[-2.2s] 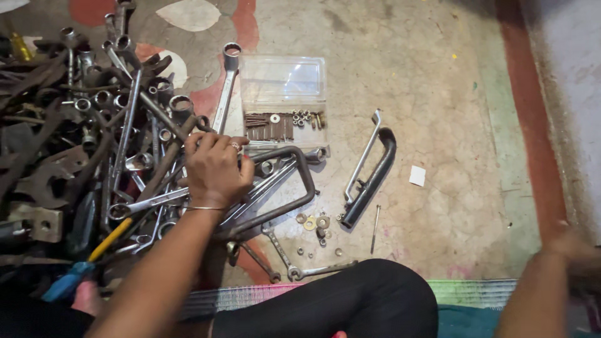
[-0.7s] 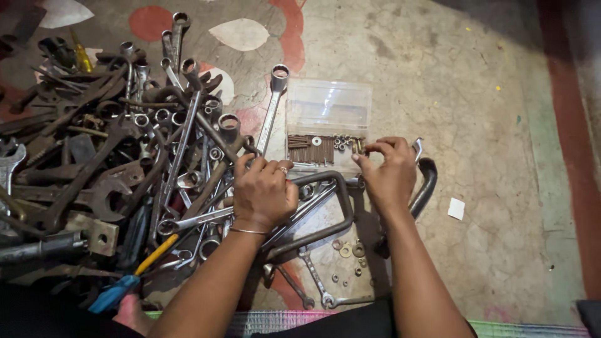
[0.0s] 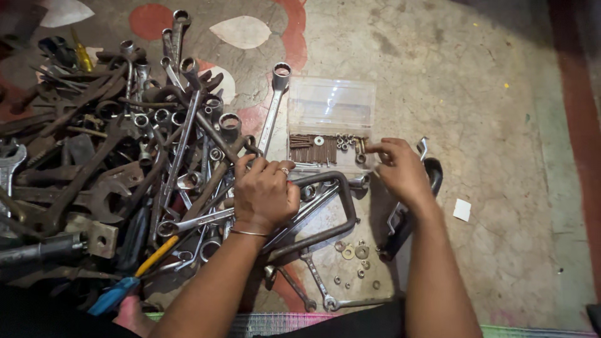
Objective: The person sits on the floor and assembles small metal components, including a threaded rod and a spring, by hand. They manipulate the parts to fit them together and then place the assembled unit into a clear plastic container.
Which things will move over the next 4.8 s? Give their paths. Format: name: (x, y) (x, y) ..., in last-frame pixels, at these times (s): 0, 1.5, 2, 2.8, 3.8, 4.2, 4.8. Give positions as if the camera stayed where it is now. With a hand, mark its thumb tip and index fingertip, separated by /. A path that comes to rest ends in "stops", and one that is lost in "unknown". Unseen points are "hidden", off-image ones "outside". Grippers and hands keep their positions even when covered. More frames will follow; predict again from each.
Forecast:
large brass washer: (362, 252) (362, 252) (362, 252) hidden (330, 143) stops
right hand: (381, 170)/(370, 151) (368, 190)/(358, 161) (373, 188)/(362, 162) (364, 256)/(374, 247) (338, 147)/(340, 154) (338, 146)/(342, 147) (341, 153)/(339, 145)

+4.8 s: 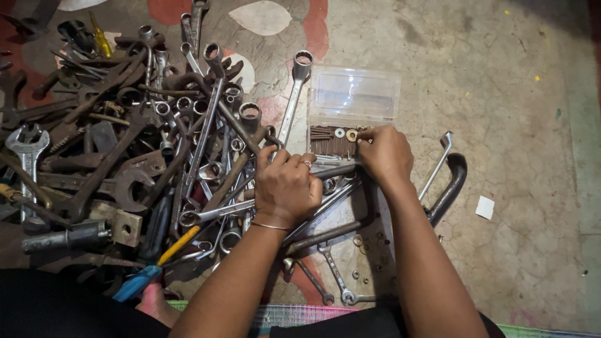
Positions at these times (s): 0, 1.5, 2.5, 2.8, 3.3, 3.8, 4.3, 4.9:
yellow brass washer: (364, 248) (359, 241) (351, 148) (349, 149) (337, 144) stops
right hand: (363, 145)/(361, 136) (367, 249)/(378, 238) (355, 144)/(360, 143) (354, 144)/(360, 143) (343, 142)/(346, 140) (340, 150)/(344, 147) (355, 151)/(362, 147) (354, 237)/(365, 232)

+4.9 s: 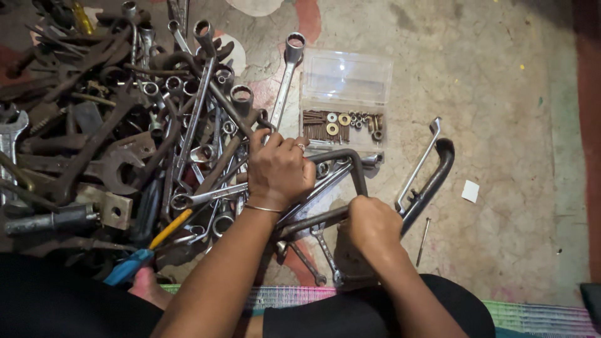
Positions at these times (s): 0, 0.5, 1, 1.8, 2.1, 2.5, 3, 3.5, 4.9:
small steel washer: hidden hidden (350, 225) (350, 153) (350, 126) (345, 129) stops
small metal ring washer: hidden hidden hidden hidden hidden hidden hidden (362, 224) (352, 119)
right hand: (347, 221)/(358, 216) (348, 225)/(358, 219) (350, 225)/(363, 221) (357, 183)/(354, 172) (356, 128)/(357, 123) (351, 127)/(352, 120) (378, 137)/(361, 120) (369, 225)/(372, 219) (355, 119)/(359, 116)

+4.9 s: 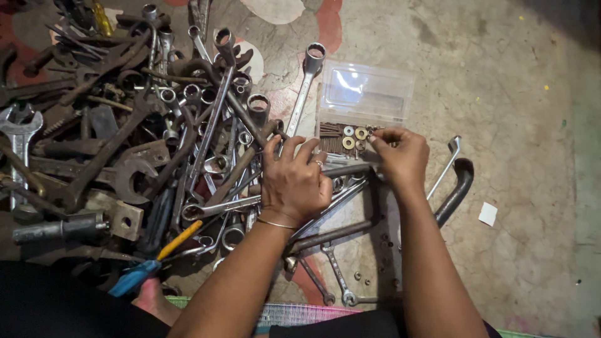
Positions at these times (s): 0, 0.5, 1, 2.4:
small metal ring washer: (370, 137) (384, 147) (363, 145) (359, 148)
right hand: (373, 137)/(378, 134) (388, 149)/(391, 149) (363, 144)/(368, 144) (361, 151)/(369, 148)

